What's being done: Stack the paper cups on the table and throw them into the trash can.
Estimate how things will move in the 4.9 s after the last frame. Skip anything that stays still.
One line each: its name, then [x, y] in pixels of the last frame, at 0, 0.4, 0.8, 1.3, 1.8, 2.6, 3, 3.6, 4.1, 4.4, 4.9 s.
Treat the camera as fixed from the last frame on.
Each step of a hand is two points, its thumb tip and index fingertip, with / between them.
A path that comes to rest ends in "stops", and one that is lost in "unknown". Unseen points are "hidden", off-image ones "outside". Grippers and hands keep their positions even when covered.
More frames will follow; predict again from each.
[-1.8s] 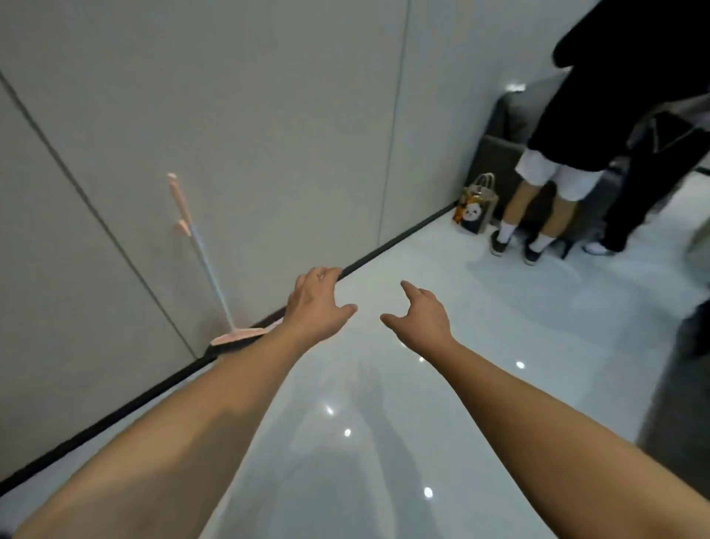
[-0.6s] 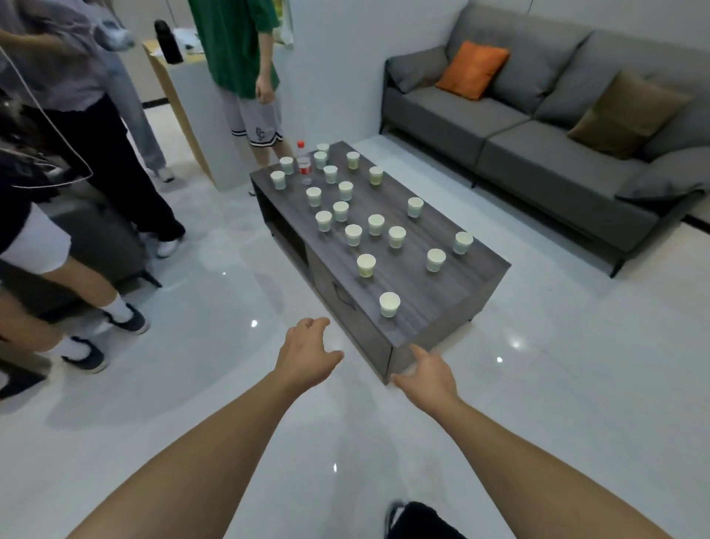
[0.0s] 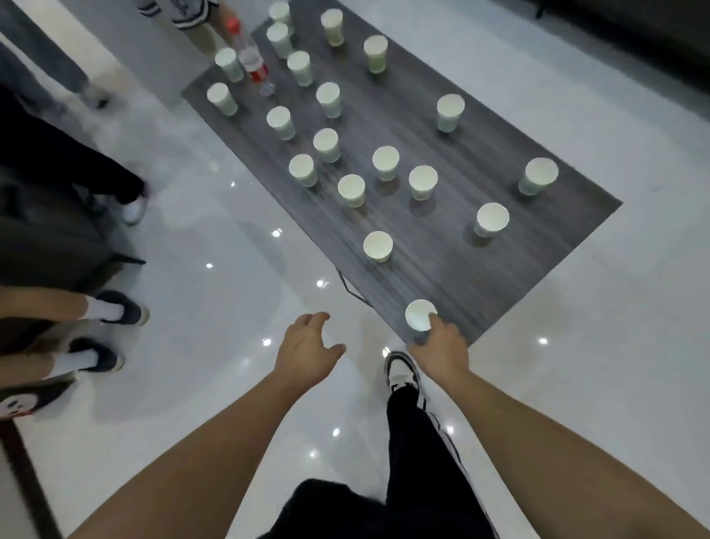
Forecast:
blue and white paper cup: [420, 317] [415, 312] [426, 273] [421, 169] [400, 150] [321, 136] [340, 158] [320, 77] [315, 84] [290, 46] [277, 27]
white paper cup: [378, 247] [378, 247] [383, 251] [358, 171] [357, 186] [308, 168] [305, 179] [274, 106] [265, 112] [221, 75] [218, 90]
white paper cup: [423, 182] [423, 182] [423, 182] [423, 182] [396, 150] hidden hidden hidden hidden hidden hidden
white paper cup: [326, 144] [326, 144] [326, 144] [326, 144] [326, 144] [326, 144] [336, 160] hidden hidden hidden hidden
white paper cup: [328, 99] [328, 99] [328, 99] [328, 99] [328, 99] [328, 99] [328, 99] [328, 99] [311, 95] hidden hidden
white paper cup: [300, 68] [300, 68] [300, 68] [300, 68] [300, 68] [300, 68] [300, 68] [300, 68] [300, 68] [300, 68] [276, 40]
left hand: [342, 342]/[324, 312] [371, 286]/[360, 256] [381, 257]/[391, 237] [359, 174]/[361, 151] [356, 189]/[359, 164] [306, 168]/[304, 153] [308, 182]/[302, 161] [278, 103]/[265, 83] [268, 108]/[263, 95] [225, 68]/[211, 55] [220, 83]/[209, 72]
right hand: [409, 345]/[429, 321] [401, 324]/[419, 300] [415, 275]/[438, 263] [410, 170]/[435, 152] [387, 151]/[415, 131] [320, 146]/[322, 116] [335, 170]/[342, 150] [310, 85]/[331, 57] [304, 89]/[323, 70] [280, 55]/[295, 32] [267, 34]/[284, 11]

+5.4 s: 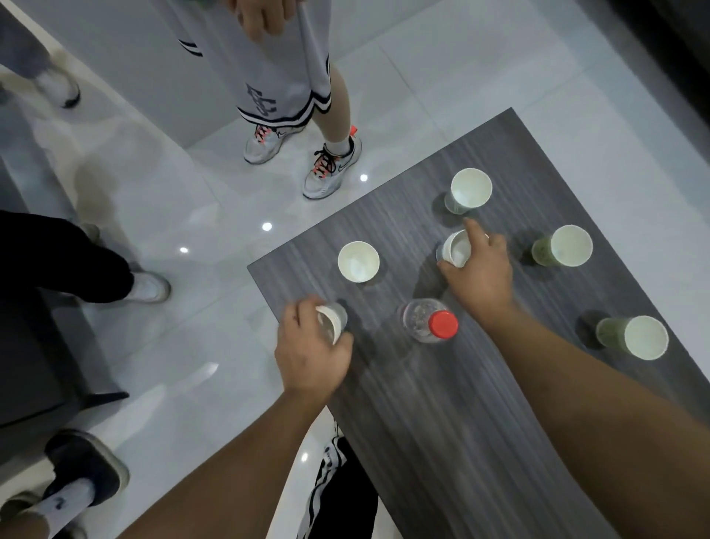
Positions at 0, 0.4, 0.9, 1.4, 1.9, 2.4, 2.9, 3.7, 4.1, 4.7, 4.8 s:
blue and white paper cup: [459, 249] [488, 180] [579, 193] [572, 285] [660, 385] outside outside [692, 523] outside outside outside
white paper cup: [328, 322] [362, 267] [364, 287] [383, 372] [503, 453] [571, 508] [473, 473] [538, 443] [663, 533] hidden hidden
green and white paper cup: [635, 337] [635, 337] [635, 337] [635, 337] [605, 364] [601, 509] [523, 506] [607, 457] hidden hidden hidden
left hand: [346, 335]/[321, 304] [371, 279]/[356, 239] [364, 306]/[364, 262] [388, 396]/[384, 344] [508, 483]/[508, 425] [556, 531]/[585, 474] [492, 497]/[477, 439] [555, 483]/[537, 408] outside/[661, 508] outside outside
right hand: [441, 261]/[467, 220] [462, 188]/[517, 142] [547, 193]/[623, 155] [552, 286]/[602, 252] [636, 391]/[695, 362] outside outside [666, 505]/outside outside outside outside

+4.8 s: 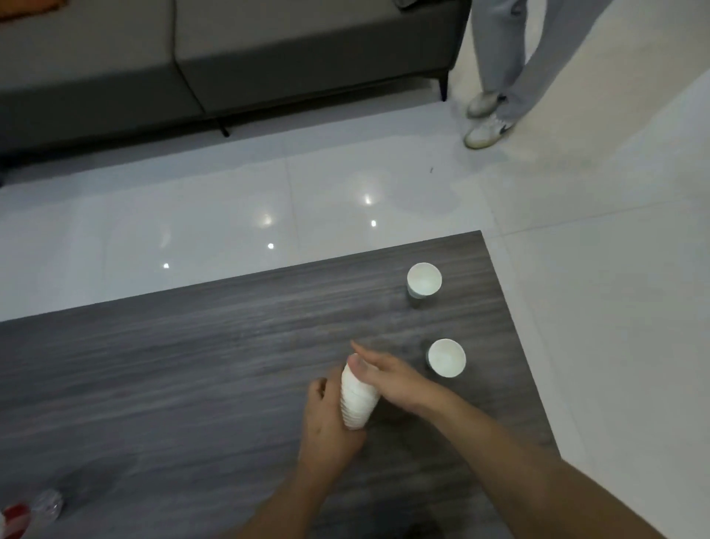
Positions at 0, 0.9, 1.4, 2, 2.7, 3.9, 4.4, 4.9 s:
clear plastic bottle with red cap: [24, 516] [24, 516] [24, 516] outside outside hidden hidden outside
blue and white paper cup: [358, 372] [289, 387] hidden hidden hidden hidden hidden hidden
white paper cup: [446, 358] [386, 340] hidden hidden hidden hidden hidden hidden
stack of paper cups: [357, 397] [290, 410] outside outside hidden hidden hidden outside
left hand: [364, 421]/[354, 371] [301, 440]/[271, 390] outside outside unknown
right hand: [345, 361]/[346, 348] [377, 334]/[387, 311] outside/[140, 506] outside outside unknown

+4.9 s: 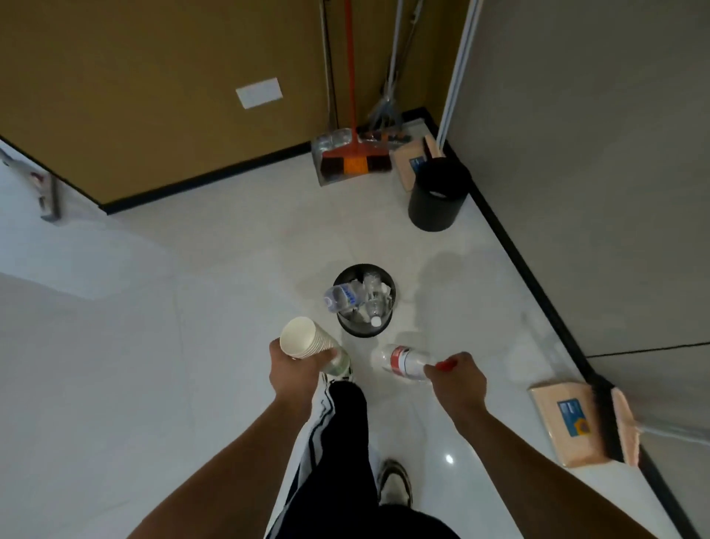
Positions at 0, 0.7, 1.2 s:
clear plastic bottle with red cap: [407, 362] [383, 272] [372, 275]
stack of paper cups: [314, 347] [340, 307] [357, 299]
left hand: [335, 351]/[297, 338] [355, 302]/[331, 309] [371, 307]/[350, 311]
right hand: [427, 369]/[443, 366] [394, 281]/[402, 277] [382, 288]/[384, 274]

